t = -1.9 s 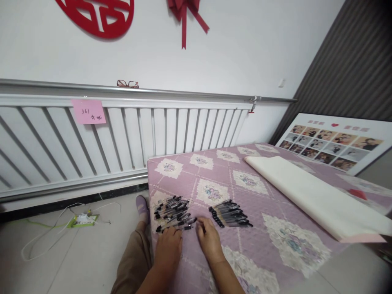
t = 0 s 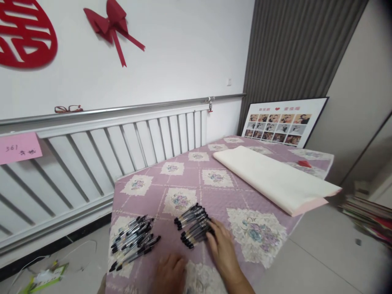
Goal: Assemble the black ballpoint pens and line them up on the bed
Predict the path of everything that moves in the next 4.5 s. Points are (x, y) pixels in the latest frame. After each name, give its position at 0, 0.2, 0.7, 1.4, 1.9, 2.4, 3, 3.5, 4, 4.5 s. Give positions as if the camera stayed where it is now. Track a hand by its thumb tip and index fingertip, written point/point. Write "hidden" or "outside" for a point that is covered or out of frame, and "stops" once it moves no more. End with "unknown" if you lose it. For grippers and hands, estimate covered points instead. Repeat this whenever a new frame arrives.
black ballpoint pen: (200, 238) (205, 237) (200, 249) (166, 280) (166, 279) (169, 278) (171, 279) (171, 279) (170, 279) (171, 274)
left hand: (178, 267)/(186, 260) (200, 255)/(205, 247) (193, 257)/(198, 256) (165, 285)/(169, 279) (167, 281)/(171, 278) (170, 281)/(174, 279) (170, 283)/(174, 280) (171, 284)/(176, 276) (171, 283)/(175, 285) (171, 279)/(175, 276)
right hand: (207, 232)/(205, 222) (222, 226)/(219, 220) (221, 229)/(217, 224) (170, 271)/(169, 278) (175, 270)/(176, 278) (177, 271)/(175, 276) (177, 271)/(177, 281) (179, 275)/(176, 277) (178, 274)/(177, 281) (180, 271)/(177, 260)

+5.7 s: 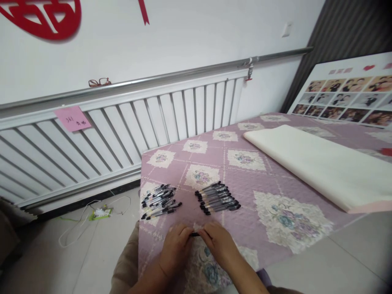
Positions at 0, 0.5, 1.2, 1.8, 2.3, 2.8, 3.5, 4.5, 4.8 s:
black ballpoint pen: (190, 235) (190, 235) (189, 234) (189, 235) (185, 234) (184, 227) (190, 232) (161, 217) (160, 218)
left hand: (190, 236)/(194, 232) (190, 236)/(193, 236) (190, 236)/(192, 236) (190, 236)/(193, 236) (189, 234)/(193, 232) (189, 227)/(193, 225) (208, 233)/(209, 223) (175, 214)/(178, 210) (189, 216)/(193, 212)
right hand: (198, 229)/(203, 239) (198, 235)/(197, 232) (198, 233)/(200, 234) (198, 232)/(199, 236) (209, 224)/(207, 224) (208, 224)/(204, 222) (214, 221)/(209, 220) (215, 221)/(210, 220) (222, 214)/(218, 212)

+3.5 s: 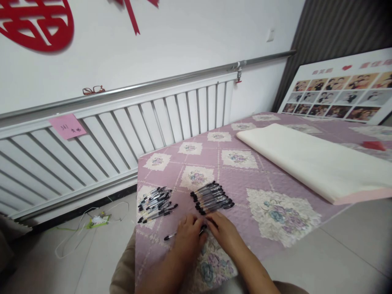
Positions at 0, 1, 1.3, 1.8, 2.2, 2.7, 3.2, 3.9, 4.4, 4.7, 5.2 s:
black ballpoint pen: (185, 232) (157, 219) stops
black ballpoint pen: hidden (218, 209) (218, 209) (217, 209) (217, 209) (206, 224) (203, 224) (192, 226) (186, 230) stops
left hand: (203, 233)/(204, 222) (171, 215)/(174, 211) (185, 216)/(189, 212) (206, 212)/(207, 210) (202, 215)/(204, 215) (205, 229)/(207, 227) (205, 226)/(210, 222) (196, 225)/(201, 230) (187, 232)/(193, 228) (187, 234)/(192, 230) (187, 233)/(191, 232)
right hand: (208, 220)/(204, 220) (210, 220)/(205, 219) (216, 212)/(212, 211) (230, 206)/(226, 204) (234, 205)/(231, 203) (216, 211)/(217, 217) (209, 216)/(212, 220) (217, 212)/(217, 209) (206, 218)/(205, 219) (200, 224)/(201, 228) (197, 228)/(199, 231)

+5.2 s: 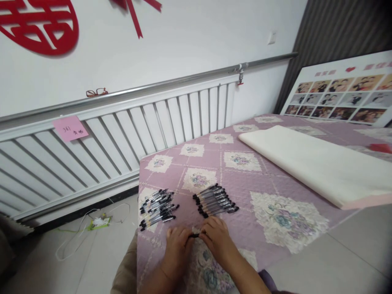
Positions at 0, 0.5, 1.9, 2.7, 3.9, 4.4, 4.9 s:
black ballpoint pen: (189, 236) (189, 236) (190, 235) (190, 235) (184, 238) (181, 240) (181, 239)
right hand: (200, 233)/(202, 235) (200, 232)/(201, 236) (200, 235)/(201, 230) (202, 232)/(202, 234) (199, 237)/(197, 237) (213, 222)/(211, 222) (211, 229)/(207, 223)

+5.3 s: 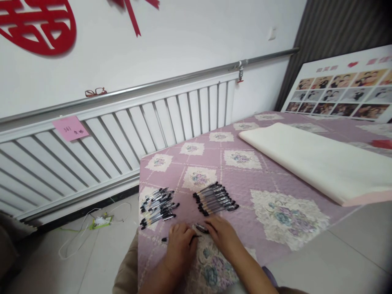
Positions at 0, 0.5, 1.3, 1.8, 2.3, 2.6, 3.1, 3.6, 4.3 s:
black ballpoint pen: (181, 238) (181, 238) (184, 233) (182, 234) (162, 227) (160, 223) stops
black ballpoint pen: hidden hidden hidden (222, 210) (222, 210) (222, 210) (220, 211) (205, 225) (192, 236)
left hand: (194, 238)/(197, 237) (194, 237)/(197, 237) (191, 239)/(197, 224) (197, 235)/(202, 232) (176, 220)/(180, 217) (174, 218)/(177, 211) (178, 229)/(182, 224) (180, 235)/(187, 225) (189, 238)/(192, 237)
right hand: (206, 224)/(203, 224) (215, 232)/(212, 234) (202, 227)/(195, 225) (208, 222)/(203, 222) (208, 223)/(203, 223) (209, 222)/(205, 222) (233, 211)/(232, 203) (219, 226)/(216, 224) (197, 240)/(195, 236)

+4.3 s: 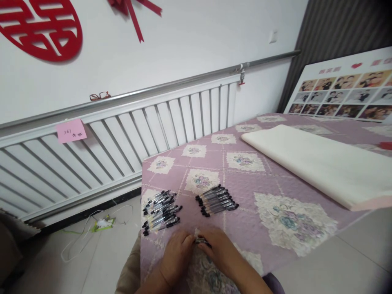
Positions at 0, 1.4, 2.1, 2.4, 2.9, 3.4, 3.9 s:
right hand: (200, 244)/(198, 240) (199, 234)/(203, 243) (201, 236)/(203, 242) (201, 240)/(201, 237) stops

